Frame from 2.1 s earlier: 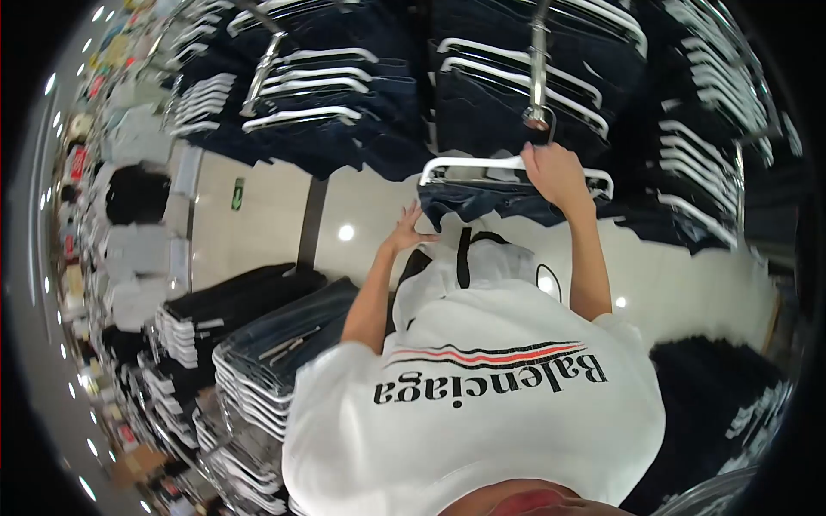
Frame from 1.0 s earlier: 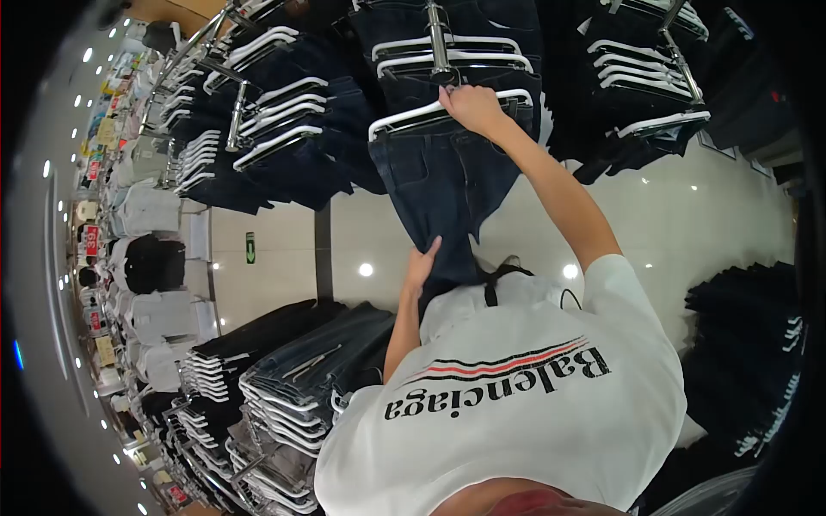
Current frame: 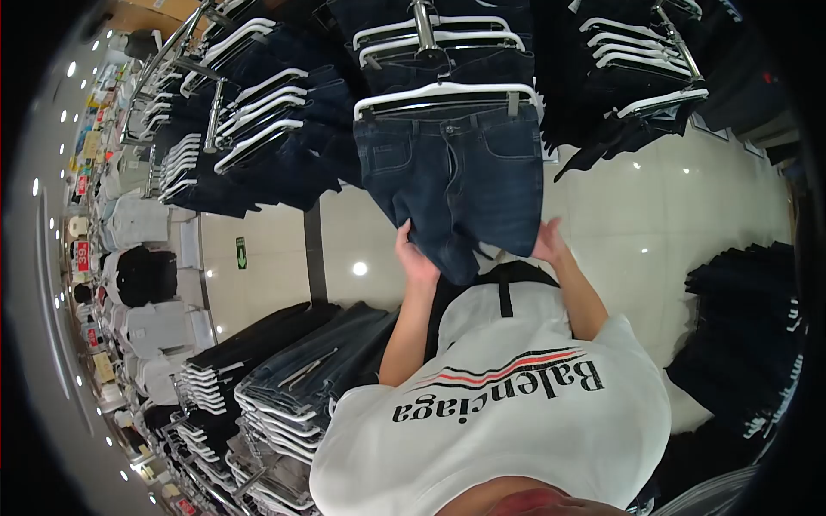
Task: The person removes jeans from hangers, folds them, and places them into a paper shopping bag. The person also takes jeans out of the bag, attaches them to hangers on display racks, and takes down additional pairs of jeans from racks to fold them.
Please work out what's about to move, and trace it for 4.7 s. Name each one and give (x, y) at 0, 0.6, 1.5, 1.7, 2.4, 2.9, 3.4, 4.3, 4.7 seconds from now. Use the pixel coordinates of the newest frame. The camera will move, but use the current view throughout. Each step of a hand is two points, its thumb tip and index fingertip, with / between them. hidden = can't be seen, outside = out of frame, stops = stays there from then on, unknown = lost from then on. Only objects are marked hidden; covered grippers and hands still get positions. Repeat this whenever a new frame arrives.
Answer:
dark blue denim jeans shorts: (452, 183) (477, 190) (450, 201) (440, 199) (449, 194) (449, 200) (452, 194) (465, 190) (438, 171)
left hand: (409, 227)/(421, 211) (433, 237)/(426, 224) (448, 244)/(454, 230) (460, 243)/(465, 232) (472, 235)/(469, 228) (466, 235)/(464, 227) (430, 240)/(444, 234) (413, 258)/(412, 260) (441, 270)/(442, 254)
right hand: (540, 218)/(512, 217) (552, 197)/(549, 191) (485, 219)/(484, 205) (473, 222)/(468, 213) (487, 216)/(486, 212) (466, 169)/(468, 161) (509, 211)/(494, 206) (549, 206)/(551, 214) (446, 131)/(444, 116)

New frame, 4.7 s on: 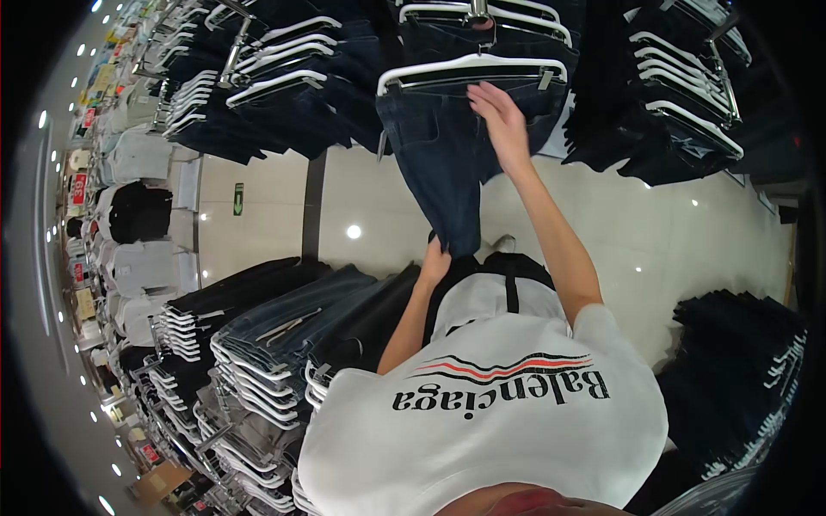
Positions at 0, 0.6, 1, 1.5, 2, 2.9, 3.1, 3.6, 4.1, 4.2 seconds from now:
dark blue denim jeans shorts: (458, 144) (457, 211) (550, 184) (602, 182) (603, 215) (600, 175) (603, 180) (604, 183) (612, 183) (604, 195)
white clip hanger: (475, 61) (487, 102) (559, 124) (639, 152) (636, 147) (627, 135) (629, 136) stops
left hand: (443, 246)/(447, 230) (444, 254)/(441, 243) (519, 231)/(530, 210) (556, 289)/(570, 285) (569, 238)/(593, 271) (600, 276)/(626, 236) (599, 271)/(621, 230) (607, 244)/(620, 228) (610, 239)/(634, 232) (605, 244)/(618, 226)
right hand: (480, 104)/(481, 89) (482, 72)/(482, 64) (568, 101)/(552, 100) (666, 143)/(645, 122) (656, 138)/(644, 124) (648, 122)/(635, 114) (650, 119)/(637, 111) (645, 120)/(648, 119) (660, 128)/(643, 112) (656, 123)/(640, 109)

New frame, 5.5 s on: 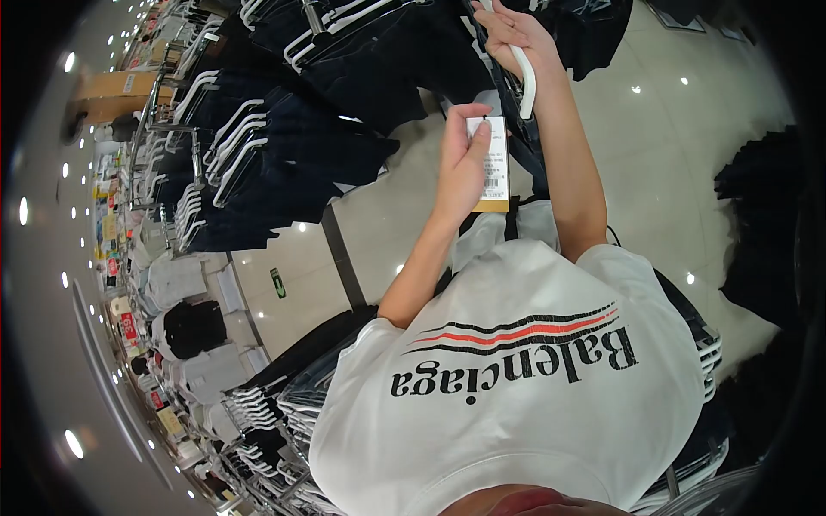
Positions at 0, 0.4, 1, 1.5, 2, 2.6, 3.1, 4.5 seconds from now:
dark blue denim jeans shorts: (519, 129) (516, 113) (542, 22) (524, 34) outside (470, 105) (361, 98) (402, 73)
white clip hanger: (507, 36) (511, 31) outside hidden hidden (404, 50) (358, 45) (321, 59)
left hand: (487, 122)/(490, 113) (499, 153)/(479, 125) (485, 127)/(439, 87) (431, 89)/(426, 67) (360, 80)/(368, 88) (398, 131)/(402, 126) (320, 143)/(304, 137) (352, 108)/(351, 108)
right hand: (495, 2)/outside outside outside unknown

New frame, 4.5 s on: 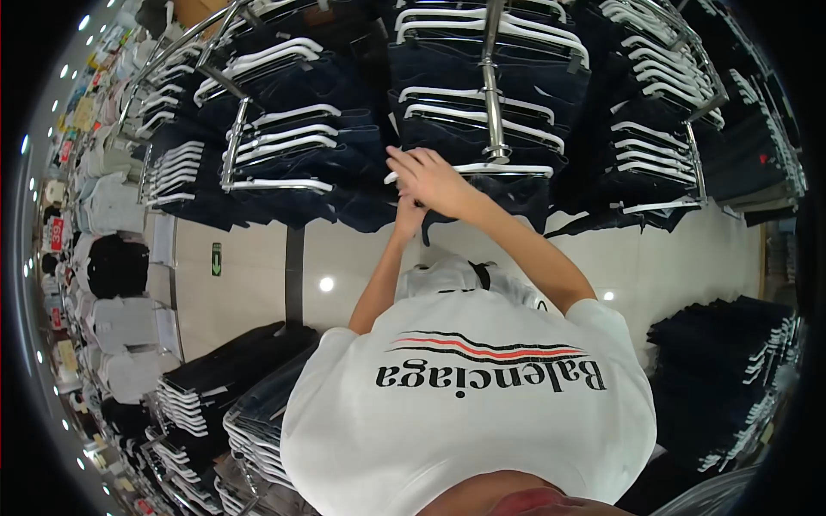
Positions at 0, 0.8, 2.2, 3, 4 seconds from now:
dark blue denim jeans shorts: (503, 200) (493, 233) (524, 317) (695, 320) (783, 231)
white clip hanger: (475, 169) (467, 150) (491, 107) stops
left hand: (439, 199)/(435, 196) (512, 215)/(508, 199) (525, 312)/(525, 303) (678, 292)/(672, 281) (780, 190)/(780, 193)
right hand: (407, 192)/(397, 167) (517, 196)/(519, 181) (544, 313)/(548, 288) (721, 326)/(721, 321) (798, 259)/(794, 252)

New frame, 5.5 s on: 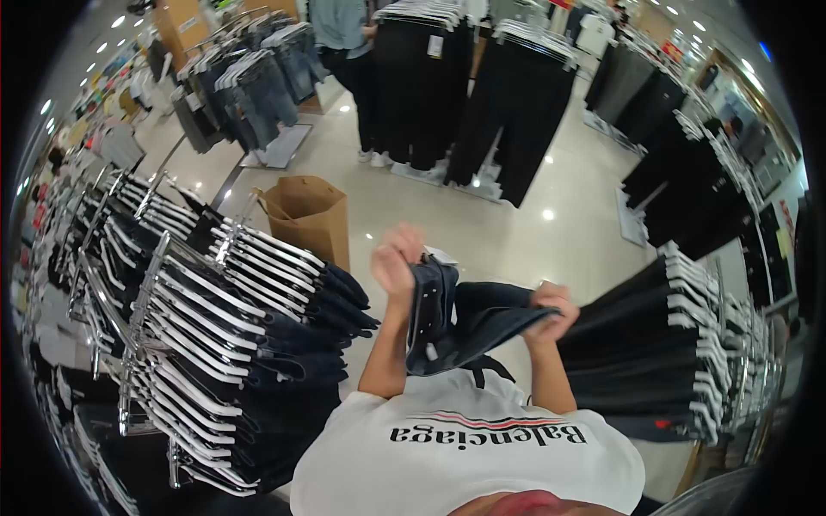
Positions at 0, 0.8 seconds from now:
dark blue denim jeans shorts: (471, 322) (456, 99)
left hand: (380, 251)/(406, 264) (350, 61)/(373, 78)
right hand: (543, 316)/(541, 297) (494, 58)/(481, 65)

